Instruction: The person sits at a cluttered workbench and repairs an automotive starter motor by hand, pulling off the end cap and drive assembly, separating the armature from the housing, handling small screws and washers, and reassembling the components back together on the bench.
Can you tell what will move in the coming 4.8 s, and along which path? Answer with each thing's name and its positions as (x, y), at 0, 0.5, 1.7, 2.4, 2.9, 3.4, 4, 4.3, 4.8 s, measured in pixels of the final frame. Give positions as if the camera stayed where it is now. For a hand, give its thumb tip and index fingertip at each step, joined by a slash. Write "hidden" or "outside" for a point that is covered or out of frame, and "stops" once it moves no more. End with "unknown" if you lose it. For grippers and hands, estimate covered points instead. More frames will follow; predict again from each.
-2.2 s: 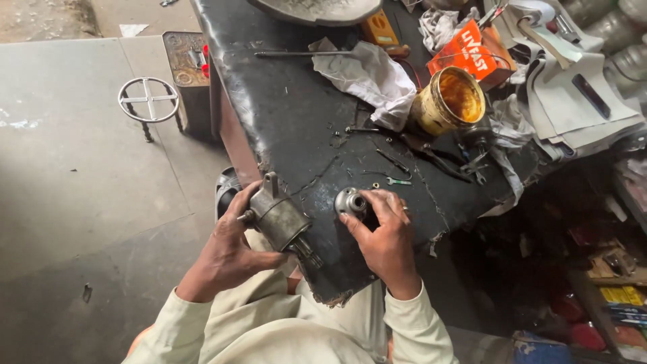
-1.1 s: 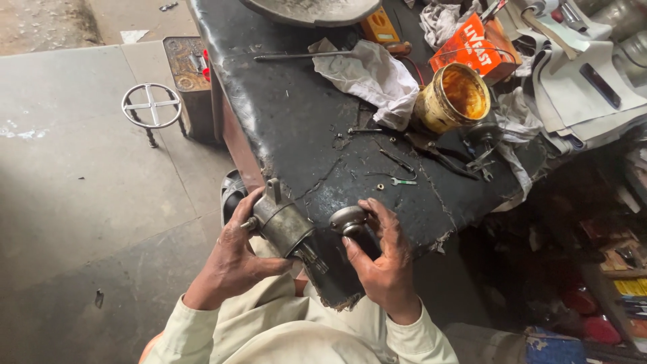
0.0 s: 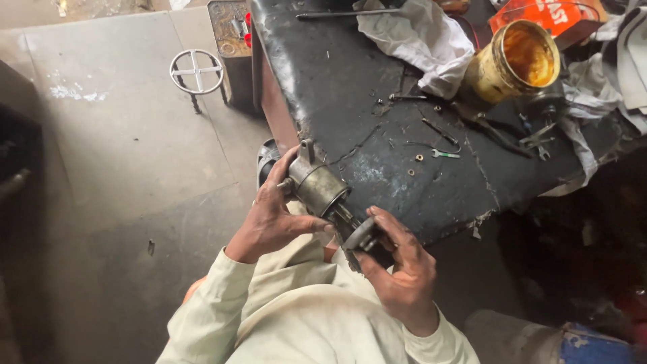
round metal end cap: (362, 235) (363, 231) (345, 162) (365, 233) (357, 223) (347, 214) (339, 205) (339, 204) (336, 200)
left hand: (330, 231)/(305, 148) (329, 230)/(303, 149) (322, 227)/(301, 147) (327, 227)/(306, 144) (321, 216)/(300, 141) (317, 216)/(301, 144) (317, 215)/(304, 145) (315, 215)/(302, 146) (316, 209)/(299, 147)
right hand: (360, 255)/(380, 218) (357, 250)/(381, 214) (361, 185)/(306, 167) (362, 253)/(383, 212) (355, 239)/(375, 203) (343, 234)/(361, 193) (335, 225)/(352, 185) (335, 224)/(352, 183) (319, 234)/(349, 177)

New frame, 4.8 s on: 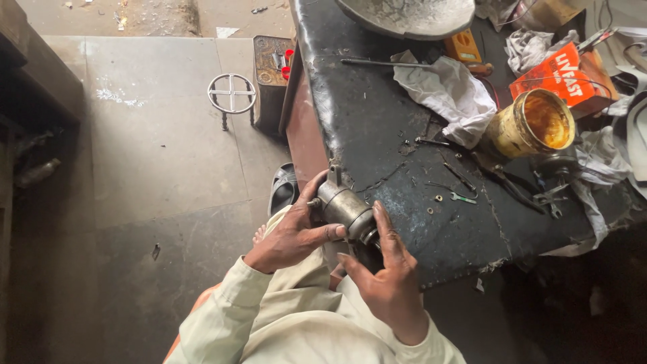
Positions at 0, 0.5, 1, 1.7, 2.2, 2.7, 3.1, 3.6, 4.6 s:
cylindrical metal starter motor body: (343, 205) (344, 206) (345, 205) (336, 189) (368, 159) (377, 155) (379, 154) (378, 159) (378, 159)
round metal end cap: (364, 226) (364, 227) (366, 226) (359, 208) (385, 183) (388, 180) (392, 178) (389, 185) (389, 185)
long thin metal bolt: (459, 178) (459, 178) (459, 178) (459, 178) (459, 178) (459, 169) (485, 154) (463, 193) (467, 239)
left hand: (342, 233)/(331, 173) (345, 237)/(333, 175) (349, 237)/(332, 174) (364, 226)/(339, 161) (401, 192)/(373, 119) (404, 193)/(394, 122) (407, 193)/(396, 108) (454, 235)/(448, 227) (452, 259)/(447, 248)
right hand: (343, 256)/(381, 206) (346, 245)/(379, 205) (343, 240)/(379, 206) (373, 251)/(408, 213) (499, 206)/(503, 199) (472, 179)/(475, 180) (495, 172)/(494, 168) (465, 217)/(459, 202) (493, 234)/(484, 229)

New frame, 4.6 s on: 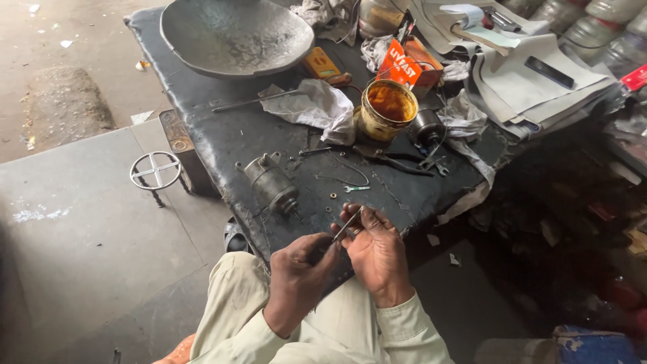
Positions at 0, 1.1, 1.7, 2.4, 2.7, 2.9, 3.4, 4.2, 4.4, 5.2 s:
cylindrical metal starter motor body: (270, 182) (270, 182) (270, 182) (270, 182) (270, 182) (268, 189) (245, 172) (230, 188) (238, 205) (249, 216)
round metal end cap: (285, 200) (285, 200) (285, 200) (285, 200) (285, 200) (281, 203) (268, 181) (231, 182) (241, 201) (258, 212)
long thin metal bolt: (347, 223) (270, 219) (306, 255) (308, 244) (343, 229) (343, 222) (345, 219) (335, 211) (329, 206) (251, 213)
long thin metal bolt: (315, 151) (305, 156) (324, 237) (324, 245) (349, 225) (350, 218) (352, 219) (341, 210) (338, 203) hidden
left hand: (336, 246)/(332, 238) (260, 225)/(268, 212) (291, 240)/(301, 222) (314, 252)/(310, 227) (270, 202)/(230, 153) (273, 223)/(264, 149) (262, 198)/(235, 151) (204, 187)/(222, 174) (217, 205)/(226, 194) (225, 220)/(227, 205)
right hand: (366, 211)/(358, 210) (307, 157)/(311, 152) (329, 231)/(324, 234) (321, 263)/(319, 265) (343, 229)/(341, 229) (343, 221)/(340, 220) (345, 218)/(342, 219) (333, 214)/(342, 195) (333, 201)/(337, 186) (257, 214)/(248, 204)

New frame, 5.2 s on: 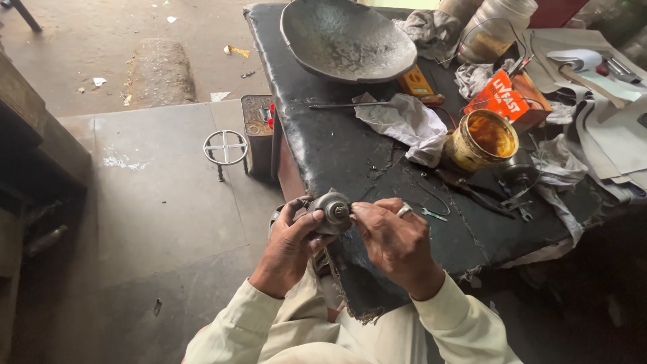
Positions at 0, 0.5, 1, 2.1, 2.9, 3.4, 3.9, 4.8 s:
cylindrical metal starter motor body: (326, 212) (325, 212) (321, 210) (324, 207) (351, 198) (367, 219) (335, 221) (327, 221)
round metal end cap: (338, 211) (344, 219) (341, 214) (344, 201) (378, 200) (395, 235) (358, 241) (349, 243)
long thin metal bolt: hidden hidden (409, 219) (334, 218) (369, 217) hidden hidden hidden
left hand: (317, 213)/(313, 198) (322, 221)/(309, 197) (326, 224)/(303, 195) (304, 208)/(308, 195) (330, 193)/(322, 169) (360, 226)/(355, 195) (356, 250)/(319, 195) (359, 251)/(321, 195)
right hand: (357, 217)/(356, 207) (366, 229)/(361, 214) (408, 216)/(397, 204) (339, 219)/(343, 209) (376, 220)/(381, 226) (378, 254)/(405, 210) (364, 262)/(368, 222) (365, 211)/(363, 209)

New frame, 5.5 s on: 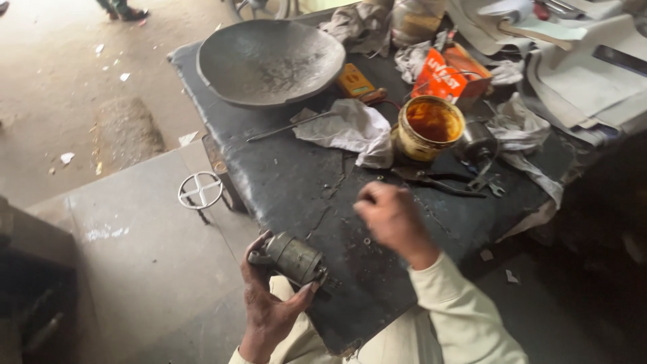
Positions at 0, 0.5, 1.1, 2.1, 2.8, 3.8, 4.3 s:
cylindrical metal starter motor body: (291, 258) (293, 255) (282, 250) (288, 241) (295, 229) (293, 237) (290, 239)
round metal end cap: (316, 274) (320, 269) hidden (314, 254) (319, 240) (314, 250) (311, 253)
left hand: (315, 282)/(263, 237) (316, 280)/(266, 232) (318, 277)/(267, 229) (317, 263)/(270, 219) (318, 251)/(269, 209) (263, 226)/(266, 215) (261, 228)/(264, 217)
right hand: (359, 201)/(359, 200) (321, 233)/(321, 229) (295, 253)/(304, 247) (361, 174)/(372, 167) (362, 170)/(367, 158) (322, 257)/(324, 248) (318, 258)/(324, 252)

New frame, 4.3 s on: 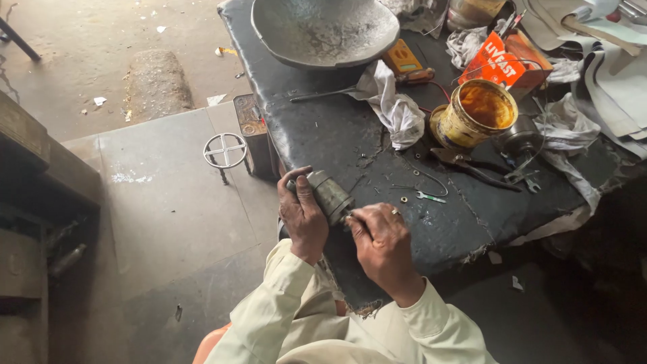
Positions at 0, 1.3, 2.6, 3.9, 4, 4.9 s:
left hand: (301, 179)/(304, 170) (303, 177)/(304, 169) (345, 229)/(296, 168) (346, 224)/(303, 169) (346, 224)/(304, 169) (341, 221)/(299, 168)

